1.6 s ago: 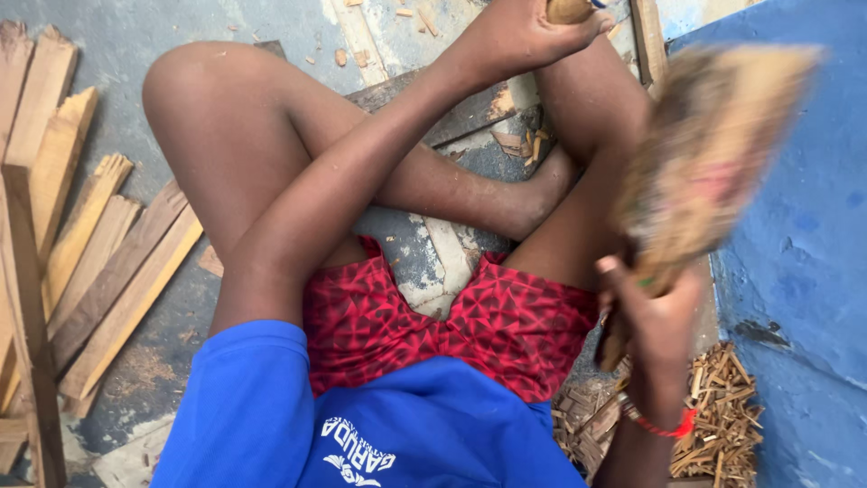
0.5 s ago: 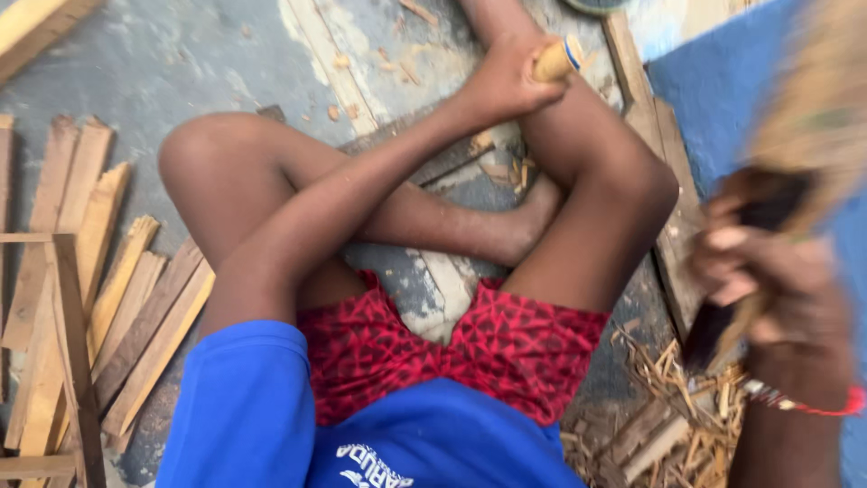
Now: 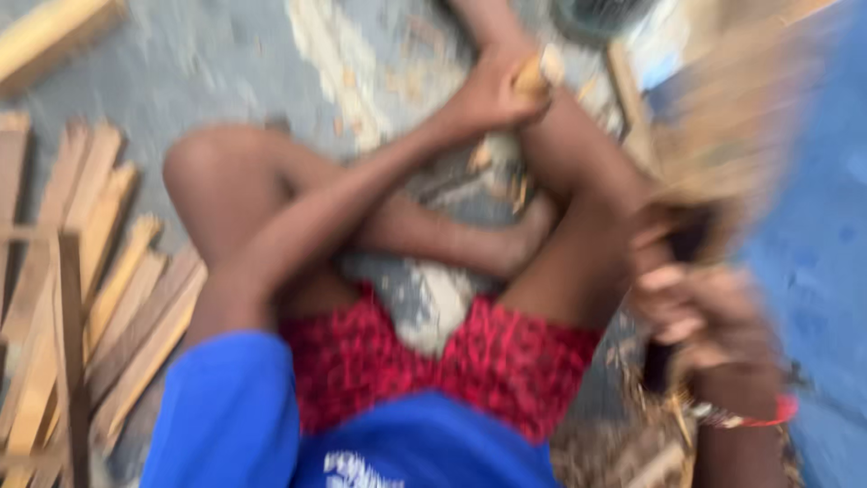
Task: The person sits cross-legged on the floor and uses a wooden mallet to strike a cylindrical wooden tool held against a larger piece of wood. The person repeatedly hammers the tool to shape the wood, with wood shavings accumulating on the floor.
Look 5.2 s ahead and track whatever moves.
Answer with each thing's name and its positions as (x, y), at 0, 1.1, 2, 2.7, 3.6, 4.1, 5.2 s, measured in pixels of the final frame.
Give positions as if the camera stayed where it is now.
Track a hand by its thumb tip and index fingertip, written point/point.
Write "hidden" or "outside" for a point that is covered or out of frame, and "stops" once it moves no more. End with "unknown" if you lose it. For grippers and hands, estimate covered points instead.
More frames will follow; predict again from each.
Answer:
wooden mallet: (711, 176) (816, 235) (779, 153) (699, 246) (670, 267) (667, 266) (762, 148)
wooden-handled chisel: (531, 79) (523, 75) (516, 74) (496, 69) (470, 27) (457, 38) (510, 65)
left hand: (545, 103)/(543, 78) (531, 97)/(536, 77) (521, 99)/(523, 86) (523, 90)/(516, 83) (515, 8)/(492, 9) (502, 29)/(480, 46) (532, 77)/(520, 71)
right hand: (649, 273)/(638, 241) (777, 223)/(760, 198) (714, 261)/(707, 226) (620, 330)/(622, 298) (592, 316)/(600, 304) (597, 316)/(602, 303) (641, 197)/(663, 165)

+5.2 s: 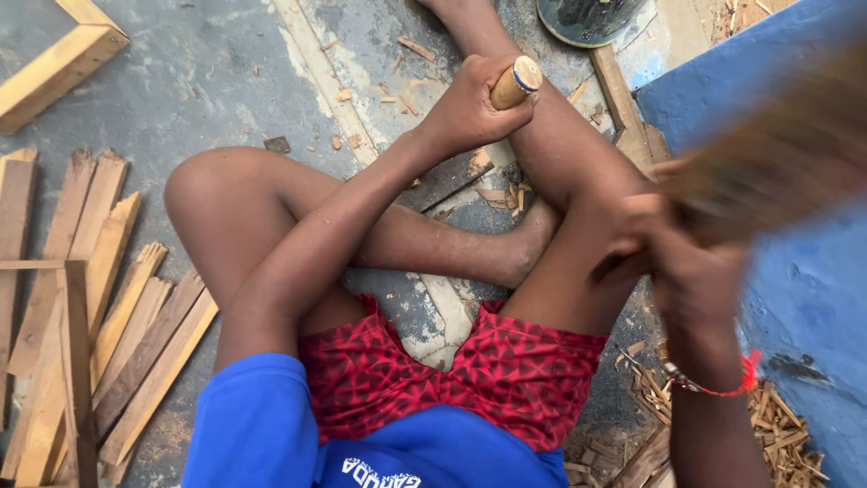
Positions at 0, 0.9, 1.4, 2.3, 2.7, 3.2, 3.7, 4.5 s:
wooden mallet: (765, 169) (761, 160) (673, 168) (600, 132) (720, 95) (715, 269) (666, 299) (675, 283)
wooden-handled chisel: (509, 89) (515, 62) (523, 65) (522, 60) (518, 52) (508, 40) (553, 38) (414, 149)
left hand: (531, 100)/(519, 94) (532, 79)/(527, 66) (539, 83)/(535, 64) (531, 80)/(529, 65) (527, 69)/(523, 56) (534, 57)/(518, 54) (580, 54)/(566, 32) (413, 162)/(443, 149)
right hand: (642, 219)/(665, 186) (705, 247)/(725, 264) (652, 255)/(648, 247) (603, 222)/(590, 205) (642, 139)/(652, 136) (647, 361)/(658, 347) (595, 361)/(606, 356) (604, 344)/(610, 341)

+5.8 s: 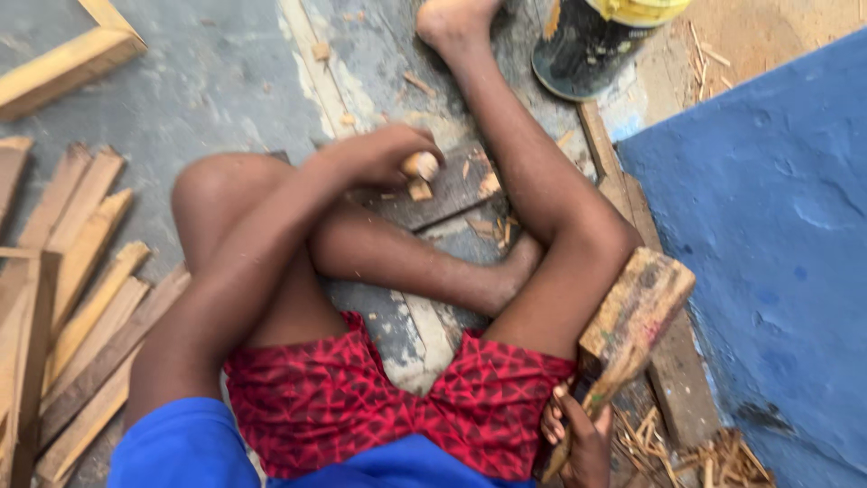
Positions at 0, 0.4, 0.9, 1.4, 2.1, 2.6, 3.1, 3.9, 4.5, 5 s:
wooden mallet: (627, 329) (626, 328) (624, 324) (625, 324) (615, 320) outside (625, 121) (638, 240) (549, 274) (565, 277)
wooden-handled chisel: (417, 164) (402, 176) (413, 137) (401, 113) (421, 126) (443, 123) (445, 128) (457, 110) (367, 105) (383, 119)
left hand: (404, 179)/(437, 162) (404, 191)/(429, 183) (423, 158)/(434, 141) (445, 112)/(417, 132) (463, 123)/(432, 138) (478, 127)/(451, 140) (476, 138)/(457, 141) (483, 116)/(470, 115) (407, 95)/(397, 98) (423, 106)/(402, 124)
right hand: (560, 394)/(568, 389) (558, 387)/(562, 387) (556, 388)/(561, 385) (556, 385)/(563, 383) (545, 384)/(556, 383) (850, 346)/outside (542, 309)/(558, 296) (581, 348)/(603, 345) (522, 361)/(554, 324) (523, 358)/(552, 330)

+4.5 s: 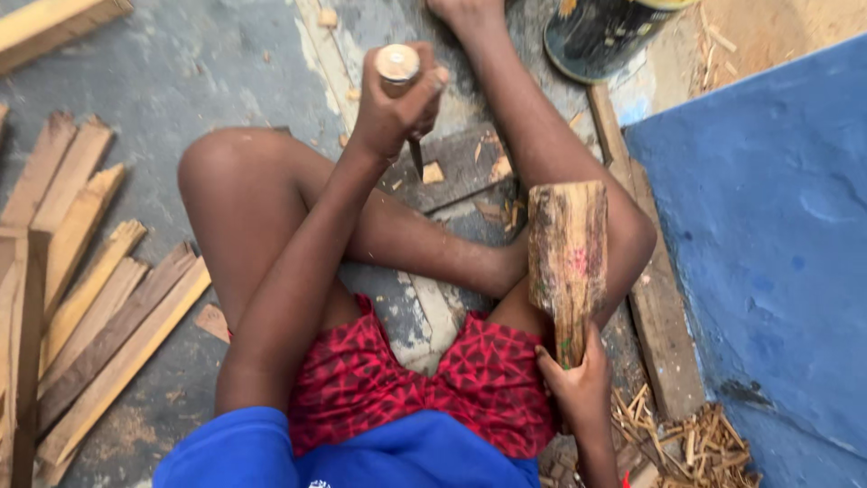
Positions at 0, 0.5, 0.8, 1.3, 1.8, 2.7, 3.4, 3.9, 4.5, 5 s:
wooden mallet: (569, 264) (582, 268) (583, 268) (774, 194) (547, 202) (634, 196) outside outside (818, 231) (614, 296)
wooden-handled chisel: (400, 84) (418, 100) (435, 109) (457, 110) (470, 123) (495, 116) (512, 118) (513, 128) (507, 119) (418, 24)
left hand: (442, 76)/(430, 78) (460, 89)/(437, 106) (480, 106)/(454, 124) (493, 109)/(466, 115) (517, 141)/(511, 126) (526, 127)/(509, 131) (534, 137)/(515, 126) (536, 144)/(516, 134) (530, 132)/(519, 126) outside/(430, 8)
right hand: (538, 348)/(572, 314) (537, 345)/(566, 319) (538, 344)/(564, 321) (609, 323)/(665, 285) (533, 311)/(527, 281) (581, 307)/(578, 280) (662, 251)/(662, 219) (798, 337)/(779, 303) (695, 373)/(699, 341) (559, 357)/(571, 355)

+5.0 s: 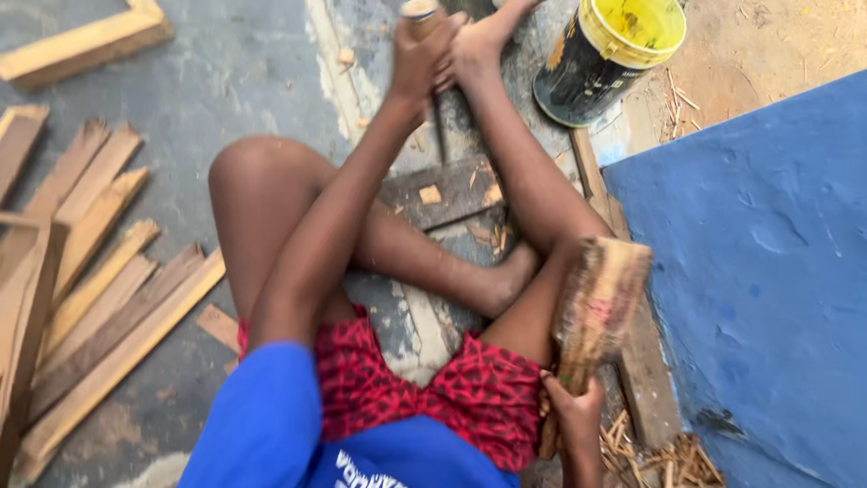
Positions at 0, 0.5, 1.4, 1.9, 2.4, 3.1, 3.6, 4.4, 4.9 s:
wooden mallet: (596, 312) (600, 307) (664, 344) (653, 179) (617, 167) (562, 294) (583, 280) (565, 272) (558, 269)
wooden-handled chisel: (428, 54) (499, 87) (558, 140) (550, 134) (547, 117) (428, 76) (451, 92) (370, 89) (461, 94)
left hand: (456, 22)/(440, 42) (533, 88)/(513, 94) (562, 157)/(550, 144) (550, 151)/(538, 146) (547, 129)/(543, 124) (472, 65)/(458, 58) (472, 76)/(455, 73) (364, 32)/(361, 62) (469, 114)/(473, 62)
right hand: (544, 370)/(555, 368) (541, 366)/(549, 365) (577, 395)/(579, 378) (621, 227)/(611, 217) (600, 206)/(588, 198) (540, 356)/(553, 345) (540, 337)/(549, 332) (531, 330)/(541, 330) (528, 329)/(541, 322)

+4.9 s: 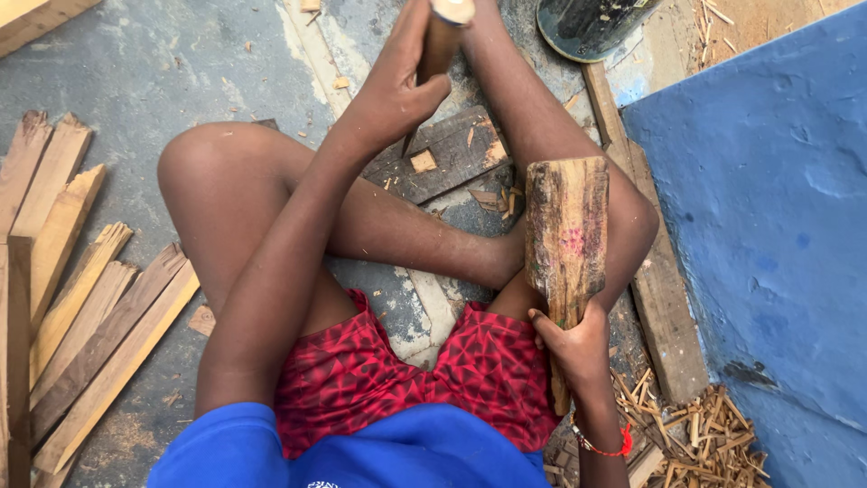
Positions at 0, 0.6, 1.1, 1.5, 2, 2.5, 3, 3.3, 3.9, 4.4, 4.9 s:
wooden mallet: (566, 244) (565, 243) (563, 243) (564, 243) (563, 244) (563, 243) (633, 208) (655, 120) (644, 77) (664, 232) (638, 237)
wooden-handled chisel: (436, 52) (416, 57) (425, 63) (420, 59) (418, 60) (420, 53) (460, 70) (456, 65) (467, 64) (354, 31) (392, 36)
left hand: (449, 75)/(447, 8) (472, 58)/(440, 46) (477, 63)/(452, 53) (476, 63)/(443, 59) (473, 58)/(440, 57) (473, 50)/(441, 54) (512, 85)/(478, 65) (506, 81)/(478, 53) (497, 76)/(484, 43) outside (437, 4)/(415, 15)
right hand: (534, 312)/(549, 303) (533, 310)/(546, 304) (532, 311)/(547, 300) (533, 311)/(549, 296) (533, 310)/(548, 296) (533, 310)/(551, 297) (570, 298)/(586, 279) (542, 253)/(555, 225) (548, 216)/(583, 176) (594, 297)/(612, 289) (577, 291)/(590, 287)

